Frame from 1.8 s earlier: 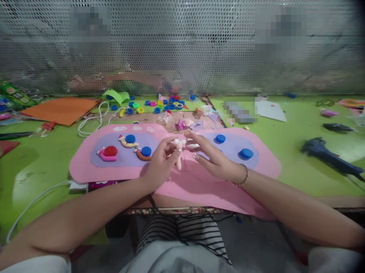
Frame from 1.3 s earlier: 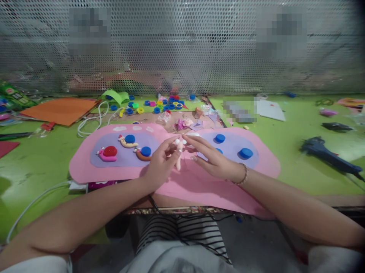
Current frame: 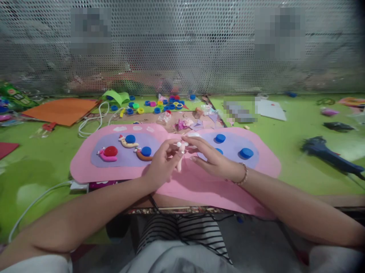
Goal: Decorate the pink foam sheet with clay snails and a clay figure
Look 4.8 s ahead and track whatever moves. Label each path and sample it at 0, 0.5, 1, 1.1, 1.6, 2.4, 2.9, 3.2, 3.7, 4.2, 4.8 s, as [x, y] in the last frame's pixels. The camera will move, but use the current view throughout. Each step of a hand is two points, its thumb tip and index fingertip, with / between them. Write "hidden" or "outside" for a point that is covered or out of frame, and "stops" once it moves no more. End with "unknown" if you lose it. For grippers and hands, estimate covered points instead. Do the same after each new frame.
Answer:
pale pink clay figure: [180, 155] [181, 152] [183, 148] [181, 153] [178, 155] stops
plastic bag of magenta clay: [182, 125] [182, 125] [182, 125] [182, 125] [182, 125] [182, 125] [182, 125] [182, 125] [181, 122] [178, 164] [186, 170]
left hand: [184, 152]/[182, 144] [184, 153]/[177, 142] [179, 154]/[170, 133] [184, 162]/[185, 145] [198, 202]/[206, 185] [197, 204]/[205, 192] [199, 205]/[206, 194] [198, 203]/[205, 193] [197, 193]/[204, 183] [191, 168]/[187, 145] [192, 172]/[187, 171]
right hand: [193, 158]/[184, 138] [189, 167]/[184, 136] [192, 158]/[184, 145] [191, 164]/[184, 157] [193, 149]/[189, 152] [187, 128]/[187, 127] [198, 118]/[194, 117] unknown

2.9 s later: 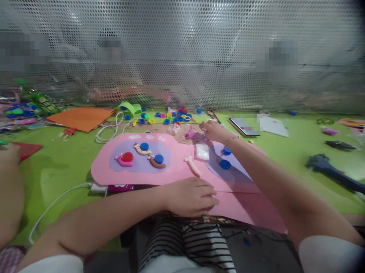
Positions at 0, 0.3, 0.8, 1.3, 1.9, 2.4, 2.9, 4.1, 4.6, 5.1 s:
plastic bag of magenta clay: [192, 134] [192, 134] [192, 134] [198, 170] [204, 177] [202, 176] [200, 176] [201, 178] stops
left hand: [211, 213]/[217, 203] [210, 212]/[216, 203] [210, 201]/[216, 192] [204, 177]/[200, 154] [204, 180]/[198, 180] [205, 179]/[200, 179] [203, 177]/[198, 179] [205, 180]/[201, 179] [206, 184]/[204, 182] [206, 182]/[204, 181]

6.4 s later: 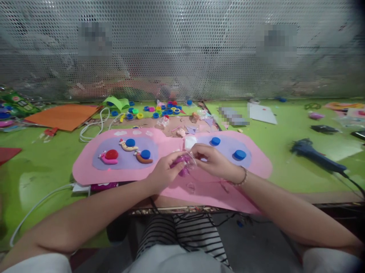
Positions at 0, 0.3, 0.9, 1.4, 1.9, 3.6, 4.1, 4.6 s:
plastic bag of magenta clay: [185, 165] [185, 163] [182, 169] [182, 166] [179, 165] stops
left hand: [185, 163]/[188, 152] [185, 162]/[188, 152] [189, 163]/[186, 162] [187, 159]/[182, 159] [180, 152]/[177, 156] [177, 151]/[176, 154] stops
right hand: [191, 160]/[191, 161] [192, 156]/[194, 160] [189, 164]/[187, 165] [190, 163]/[186, 161] [196, 151]/[194, 152] unknown

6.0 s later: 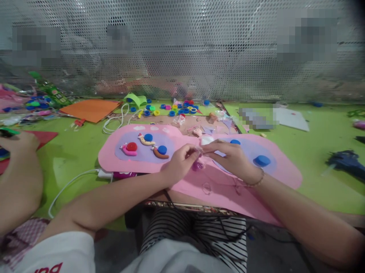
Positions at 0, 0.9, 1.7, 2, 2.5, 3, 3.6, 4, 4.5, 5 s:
plastic bag of magenta clay: [197, 162] [198, 157] [200, 160] [201, 164] [202, 166] [201, 166] [201, 171] [200, 170] [199, 170] [199, 167]
left hand: [199, 152]/[199, 153] [202, 154]/[204, 148] [202, 154]/[200, 160] [203, 157]/[201, 163] [207, 160]/[203, 167] [206, 157]/[203, 165] [207, 161]/[204, 166] [206, 160]/[203, 165] stops
right hand: [207, 153]/[200, 150] [205, 157]/[196, 147] [210, 148]/[201, 146] [204, 157]/[199, 150] [207, 157]/[204, 154] [205, 154]/[204, 153] [206, 160]/[196, 151] [209, 158]/[200, 148] [209, 162]/[200, 150] [208, 157]/[204, 150]

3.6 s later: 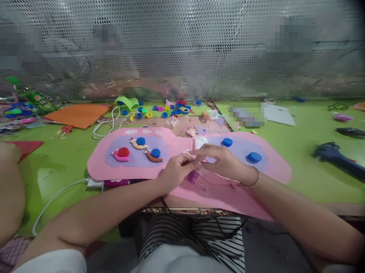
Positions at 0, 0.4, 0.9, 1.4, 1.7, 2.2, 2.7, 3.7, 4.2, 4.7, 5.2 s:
pale pink clay figure: hidden hidden hidden hidden hidden [193, 162] [193, 162] [193, 162] [193, 162] [190, 157] [188, 153]
plastic bag of magenta clay: [194, 174] [193, 172] [193, 173] [192, 170] [192, 170] [186, 158] [178, 147] [182, 150] [185, 146] [275, 110] [179, 121]
left hand: [200, 162]/[198, 167] [199, 161]/[196, 166] [201, 161]/[196, 167] [199, 159]/[194, 167] [198, 158]/[195, 166] [185, 146]/[187, 155] [177, 143]/[176, 139] [189, 156]/[186, 141] [184, 148]/[186, 138] [199, 165]/[202, 159] [195, 166]/[193, 165]
right hand: [199, 161]/[189, 153] [202, 159]/[192, 149] [203, 163]/[193, 152] [201, 158]/[196, 151] [201, 160]/[195, 158] [202, 147]/[199, 148] [199, 150]/[199, 150] [195, 155]/[190, 158] [197, 157]/[193, 159] [239, 128]/[224, 129] [200, 147]/[195, 150]

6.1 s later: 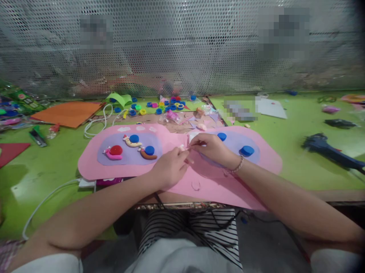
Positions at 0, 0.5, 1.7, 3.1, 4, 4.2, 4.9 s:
left hand: [187, 165]/[191, 158] [190, 158]/[191, 149] [191, 156]/[185, 146] [185, 145]/[185, 149] [187, 145]/[188, 150] [184, 142]/[187, 151] [187, 146]/[189, 149]
right hand: [195, 146]/[191, 147] [192, 144]/[193, 145] [188, 152]/[188, 155] [193, 142]/[193, 146] [191, 145]/[189, 148] [190, 147]/[189, 149] [193, 142]/[191, 143]

